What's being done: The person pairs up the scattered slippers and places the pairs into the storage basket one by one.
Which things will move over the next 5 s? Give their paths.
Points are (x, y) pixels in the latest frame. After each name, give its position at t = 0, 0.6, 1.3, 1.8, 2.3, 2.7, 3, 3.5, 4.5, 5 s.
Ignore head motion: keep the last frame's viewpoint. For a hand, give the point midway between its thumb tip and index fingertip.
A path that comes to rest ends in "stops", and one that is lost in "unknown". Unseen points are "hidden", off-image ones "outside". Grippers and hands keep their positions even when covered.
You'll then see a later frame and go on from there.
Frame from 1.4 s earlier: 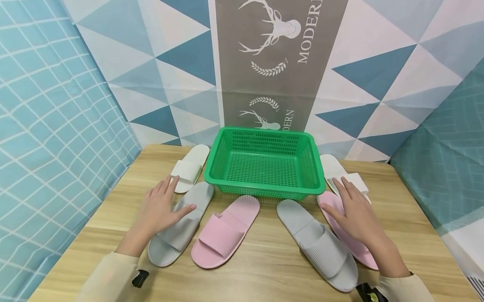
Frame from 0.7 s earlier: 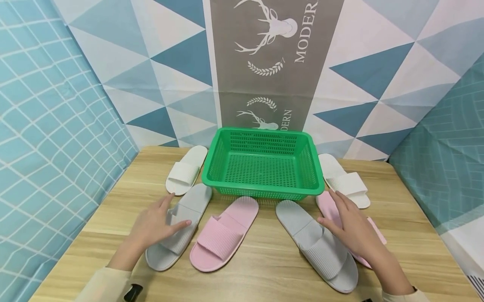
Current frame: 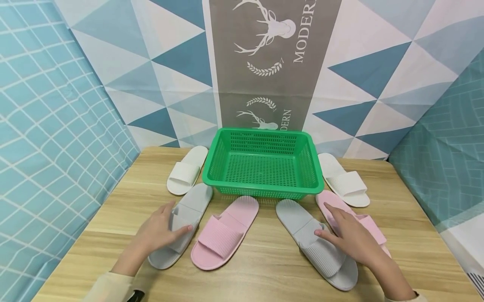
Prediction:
left hand: (177, 215) (176, 218) (173, 221) (176, 223) (175, 224) (176, 225) (175, 225) (176, 228) stops
right hand: (318, 218) (315, 235) (316, 244) (316, 241) (314, 240) (314, 240) (313, 241) stops

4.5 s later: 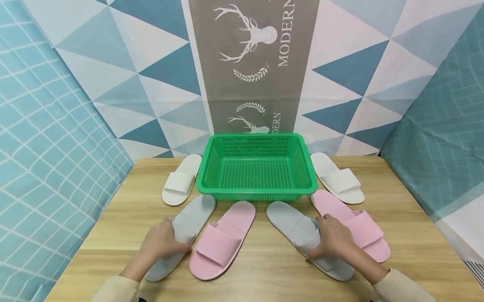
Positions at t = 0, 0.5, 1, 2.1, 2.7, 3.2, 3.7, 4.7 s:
gray slipper: (181, 235) (182, 235) (180, 235) (173, 236) stops
gray slipper: (310, 240) (309, 240) (308, 239) (311, 237) (312, 234) (313, 232) (313, 231) (310, 229)
left hand: (173, 240) (174, 240) (173, 237) (163, 237) (162, 237) stops
right hand: (309, 243) (308, 243) (308, 244) (311, 240) (313, 237) (314, 235) (314, 234) (311, 232)

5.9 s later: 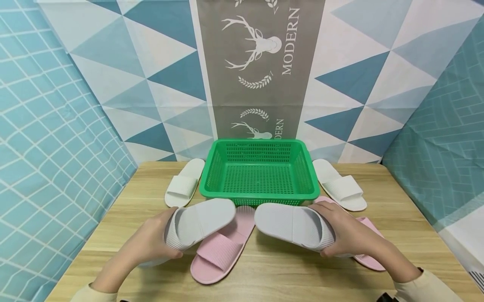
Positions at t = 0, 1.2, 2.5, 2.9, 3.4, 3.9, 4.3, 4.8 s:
gray slipper: (184, 231) (192, 230) (198, 226) (200, 224) stops
gray slipper: (311, 230) (311, 228) (309, 227) (308, 227) (305, 224) stops
left hand: (174, 233) (182, 232) (188, 227) (190, 225) (195, 225) stops
right hand: (310, 232) (310, 230) (308, 229) (308, 228) (307, 226) (306, 227) (306, 226) (305, 222)

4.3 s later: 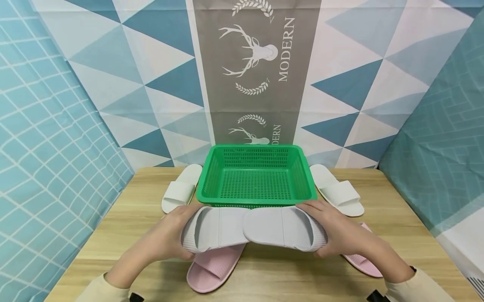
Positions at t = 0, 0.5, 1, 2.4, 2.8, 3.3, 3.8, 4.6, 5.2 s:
gray slipper: (201, 231) (201, 229) (202, 229) (208, 230) (209, 230) (211, 230) stops
gray slipper: (301, 230) (300, 226) (298, 224) (299, 226) (299, 226) (298, 226) (297, 226) (293, 224) (292, 224)
left hand: (195, 232) (194, 231) (196, 230) (200, 231) (202, 230) stops
right hand: (303, 231) (303, 227) (301, 224) (301, 225) (301, 225) (301, 226) (300, 225) (296, 224) unknown

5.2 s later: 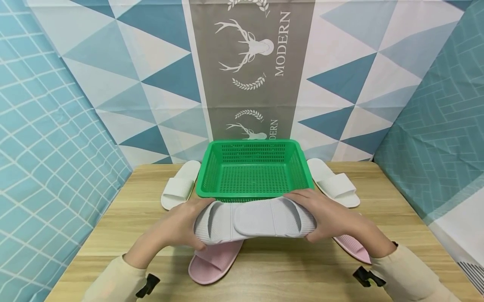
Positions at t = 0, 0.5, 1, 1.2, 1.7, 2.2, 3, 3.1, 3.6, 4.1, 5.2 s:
gray slipper: (290, 217) (289, 217) (288, 218) (287, 218) (283, 217) (283, 217) (279, 217) (278, 217) (275, 217) stops
left hand: (205, 225) (208, 225) (208, 226) (208, 225) (210, 225) (211, 224) (210, 225) (210, 225) (209, 225) (210, 225) (215, 224)

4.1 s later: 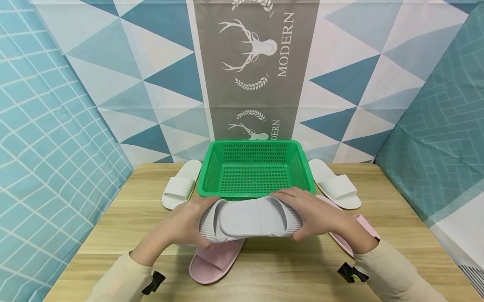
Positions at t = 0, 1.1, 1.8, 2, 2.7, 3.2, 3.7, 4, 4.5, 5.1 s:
gray slipper: (276, 216) (274, 216) (272, 215) (272, 215) (267, 216) (266, 215) (263, 215) stops
right hand: (279, 216) (276, 215) (274, 214) (273, 215) (268, 216) (267, 216) (264, 215) stops

